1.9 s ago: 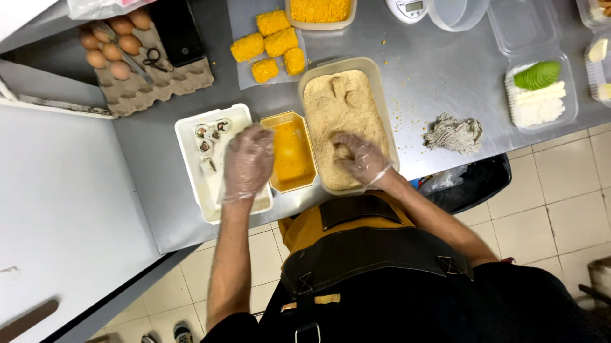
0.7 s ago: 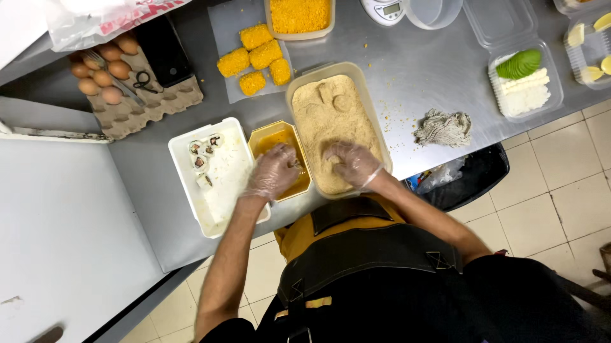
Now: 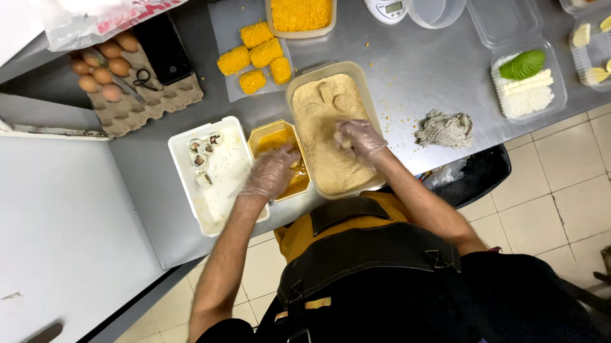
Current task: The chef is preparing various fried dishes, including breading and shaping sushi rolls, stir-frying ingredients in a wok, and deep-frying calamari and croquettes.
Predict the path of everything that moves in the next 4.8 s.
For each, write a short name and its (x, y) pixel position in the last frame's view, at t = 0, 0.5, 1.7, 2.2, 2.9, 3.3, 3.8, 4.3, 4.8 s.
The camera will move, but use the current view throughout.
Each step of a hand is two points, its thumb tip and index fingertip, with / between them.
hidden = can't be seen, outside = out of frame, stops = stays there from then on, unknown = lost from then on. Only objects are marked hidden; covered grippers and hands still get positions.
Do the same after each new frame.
sushi roll piece: (344, 141) (328, 120) (314, 98) stops
sushi roll piece: (293, 159) hidden (290, 158) (295, 157) (291, 162) (322, 159) (326, 156) (330, 154) (329, 161)
left hand: (294, 172)/(301, 157) (292, 166)/(293, 153) (284, 164)/(294, 156) (278, 160)/(284, 142) (285, 166)/(290, 155) (286, 166)/(294, 160) (261, 168)/(271, 157) (254, 200)/(255, 206) (260, 196)/(252, 190)
right hand: (335, 128)/(331, 124) (322, 117)/(317, 107) (310, 138)/(302, 122) (332, 169)/(335, 135) (331, 185)/(313, 141) (338, 174)/(311, 153) (347, 171)/(335, 138) (328, 178)/(327, 149) (326, 176)/(319, 151)

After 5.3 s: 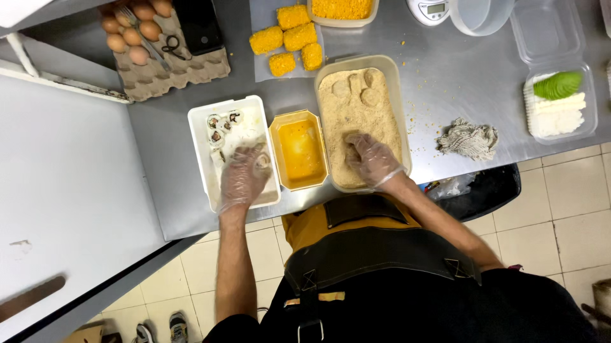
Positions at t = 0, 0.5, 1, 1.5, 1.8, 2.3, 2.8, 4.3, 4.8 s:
sushi roll piece: (352, 152) (350, 152) (352, 151) (351, 150) (359, 148) (358, 140) (356, 152) (342, 105) (342, 105)
sushi roll piece: (263, 160) (278, 158) (293, 157) (307, 155) (310, 153) (306, 153) (311, 162) stops
left hand: (265, 169)/(263, 148) (303, 143)/(306, 136) (305, 155)/(311, 149) (304, 158)/(304, 154) (300, 155)/(314, 146) (305, 158)/(308, 154) (310, 163)/(312, 151) (306, 172)/(313, 166) (307, 156)/(309, 153)
right hand: (344, 161)/(343, 146) (342, 165)/(344, 141) (343, 167)/(347, 144) (346, 169)/(347, 143) (348, 149)/(346, 139) (356, 120)/(352, 130) (349, 167)/(352, 146) (340, 179)/(330, 129) (341, 177)/(330, 132)

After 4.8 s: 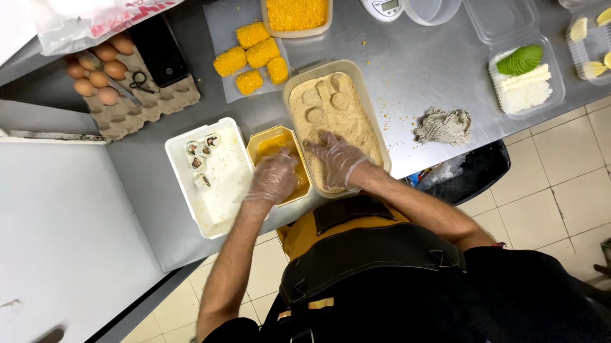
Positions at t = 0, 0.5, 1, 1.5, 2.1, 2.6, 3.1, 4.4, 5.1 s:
sushi roll piece: (295, 173) (296, 169) (287, 169) (333, 156) (326, 159) (327, 157) (344, 141) (342, 137) (321, 141)
left hand: (289, 169)/(292, 166) (296, 178)/(297, 168) (286, 174)/(295, 166) (291, 157)/(295, 154) (284, 163)/(291, 154) (286, 164)/(292, 156) (286, 166)/(292, 158) (286, 170)/(292, 160) (321, 148)/(319, 128)
right hand: (325, 185)/(308, 143) (329, 177)/(307, 148) (332, 175)/(317, 155) (353, 165)/(339, 139) (321, 168)/(317, 146) (321, 166)/(316, 143) (336, 131)/(329, 136) (339, 110)/(335, 130) (323, 113)/(314, 111)

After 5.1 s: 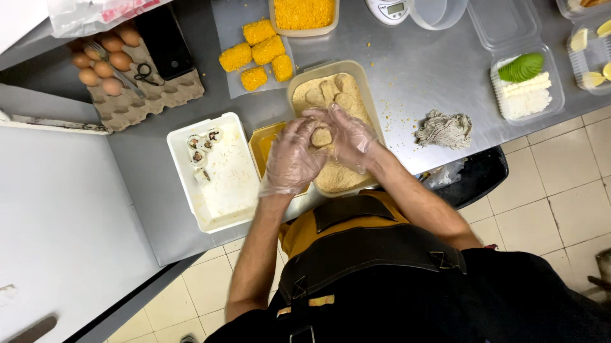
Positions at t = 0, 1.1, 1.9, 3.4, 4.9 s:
yellow egg wash container: (277, 159) (277, 159) (277, 159) (326, 224) outside
sushi roll piece: (322, 137) (340, 148) hidden (369, 150) hidden
left hand: (322, 143)/(321, 123) (336, 160)/(343, 134) (320, 134)/(313, 112) (314, 240)/(312, 243) outside
right hand: (325, 108)/(316, 106) (355, 155)/(354, 135) (355, 133)/(356, 120) (504, 237)/(499, 222) outside

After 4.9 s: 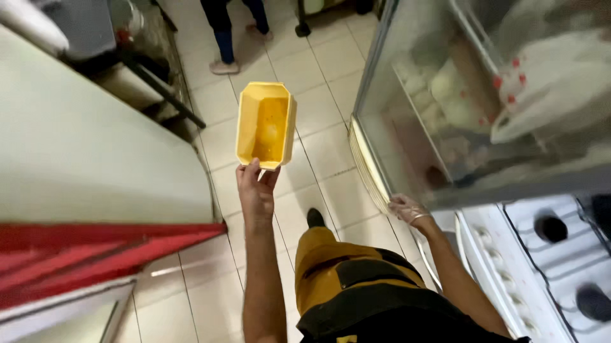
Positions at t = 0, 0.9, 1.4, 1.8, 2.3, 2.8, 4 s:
yellow egg wash container: (265, 125) outside outside hidden hidden hidden hidden
left hand: (253, 155)/(249, 157) outside outside (335, 43)/(341, 44) (329, 233)/(329, 234) outside outside
right hand: (387, 205)/(390, 199) (344, 28)/(346, 14) outside (339, 74)/(362, 74) (338, 222)/(339, 224) outside outside

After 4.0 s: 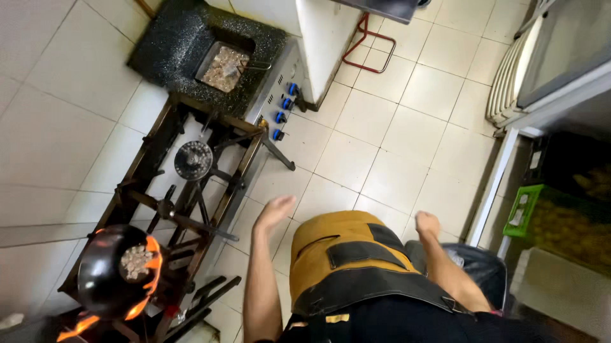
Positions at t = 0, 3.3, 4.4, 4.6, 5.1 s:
black wok: (118, 270) (118, 270) (140, 259) stops
left hand: (298, 204)/(290, 204) (230, 325)/(249, 298) (201, 286)/(211, 285) stops
right hand: (419, 219)/(423, 222) outside (170, 258)/(176, 247) (166, 250)/(173, 245) (165, 249)/(163, 240)

